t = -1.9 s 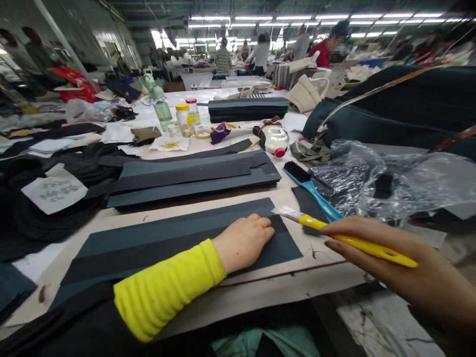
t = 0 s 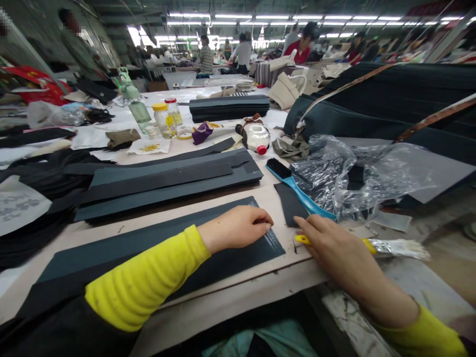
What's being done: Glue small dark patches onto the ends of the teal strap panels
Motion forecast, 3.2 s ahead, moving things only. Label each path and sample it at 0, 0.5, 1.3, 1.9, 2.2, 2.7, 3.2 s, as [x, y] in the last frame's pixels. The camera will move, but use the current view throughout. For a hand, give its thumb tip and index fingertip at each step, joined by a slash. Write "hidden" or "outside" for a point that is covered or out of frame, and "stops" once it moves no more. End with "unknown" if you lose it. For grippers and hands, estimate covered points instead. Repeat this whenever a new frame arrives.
yellow-handled glue brush: [366, 245] [365, 243] [366, 252] [361, 262] [340, 259] [333, 247] [331, 244]
small dark patch: [291, 204] [291, 205] [294, 206] [278, 227] [263, 233] [259, 226] [259, 223]
left hand: [269, 227]/[275, 229] [273, 229]/[277, 234] [294, 216]/[297, 235] [279, 223]/[269, 223] [256, 220]/[246, 223] [249, 212]/[245, 215] [249, 210]/[245, 213]
right hand: [314, 234]/[297, 223] [313, 232]/[301, 225] [320, 237]/[312, 227] [321, 265]/[295, 251] [301, 267]/[279, 253] [296, 247]/[277, 243] [293, 244]/[278, 243]

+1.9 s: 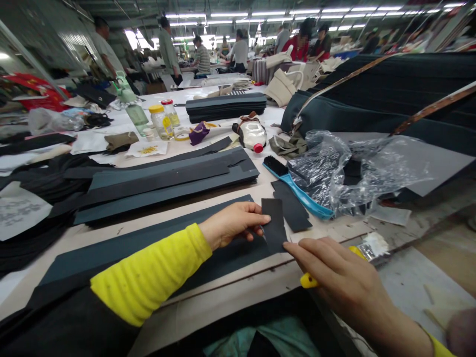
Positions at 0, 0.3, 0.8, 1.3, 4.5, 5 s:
yellow-handled glue brush: [353, 257] [333, 255] [327, 243] [326, 240] hidden [324, 275]
small dark patch: [274, 224] [259, 231] [257, 223] [257, 220] hidden hidden
left hand: [273, 220]/[264, 221] [251, 218]/[242, 221] [245, 210]/[242, 213] [245, 208]/[241, 212] unknown
right hand: [313, 261]/[289, 247] [294, 263]/[273, 250] [291, 244]/[273, 240] [289, 241]/[274, 240] unknown

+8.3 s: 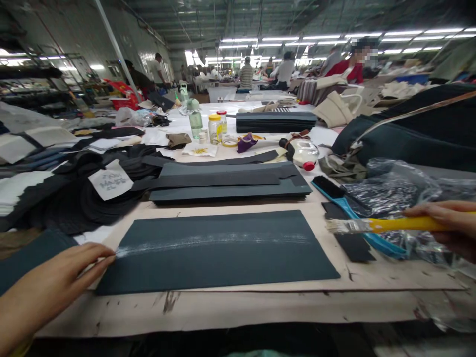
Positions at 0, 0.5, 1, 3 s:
yellow-handled glue brush: hidden hidden [322, 175] [443, 307]
long black fabric strip: [210, 179] [209, 179] [217, 178] [214, 272]
left hand: [115, 256]/[123, 249] [242, 186]/[242, 179] [242, 180]/[242, 182] unknown

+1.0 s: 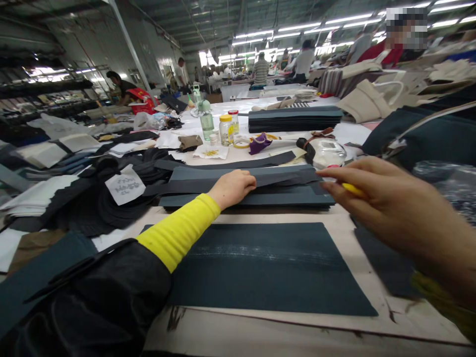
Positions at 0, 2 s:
yellow-handled glue brush: [357, 190] outside
long black fabric strip: [227, 183] [221, 292]
right hand: [330, 187]/[320, 174] [431, 354]/[369, 311]

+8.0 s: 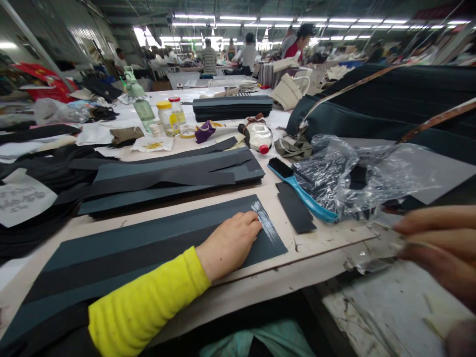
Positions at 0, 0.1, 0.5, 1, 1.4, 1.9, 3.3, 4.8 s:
yellow-handled glue brush: hidden [372, 248] [362, 242] [361, 243] [365, 250] [366, 261] [362, 235] [326, 248]
small dark patch: [295, 207] [295, 207] [295, 207] [295, 207] [298, 210] [287, 214] [279, 208] [263, 221]
left hand: [255, 236]/[262, 232] [254, 237]/[262, 233] [260, 232]/[266, 228] [267, 234]/[271, 232] [296, 215]/[291, 235] [285, 222]/[286, 233] [281, 210]/[279, 208] [257, 203]/[262, 200]

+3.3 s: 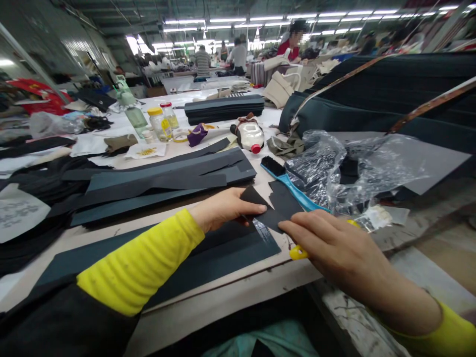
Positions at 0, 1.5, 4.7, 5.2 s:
yellow-handled glue brush: [346, 232] [317, 246] hidden hidden
small dark patch: [263, 209] [254, 222] hidden hidden
left hand: [269, 211]/[268, 209] [249, 203]/[254, 200] outside/[38, 317] outside
right hand: [303, 236]/[284, 230] [270, 246]/[266, 248] unknown

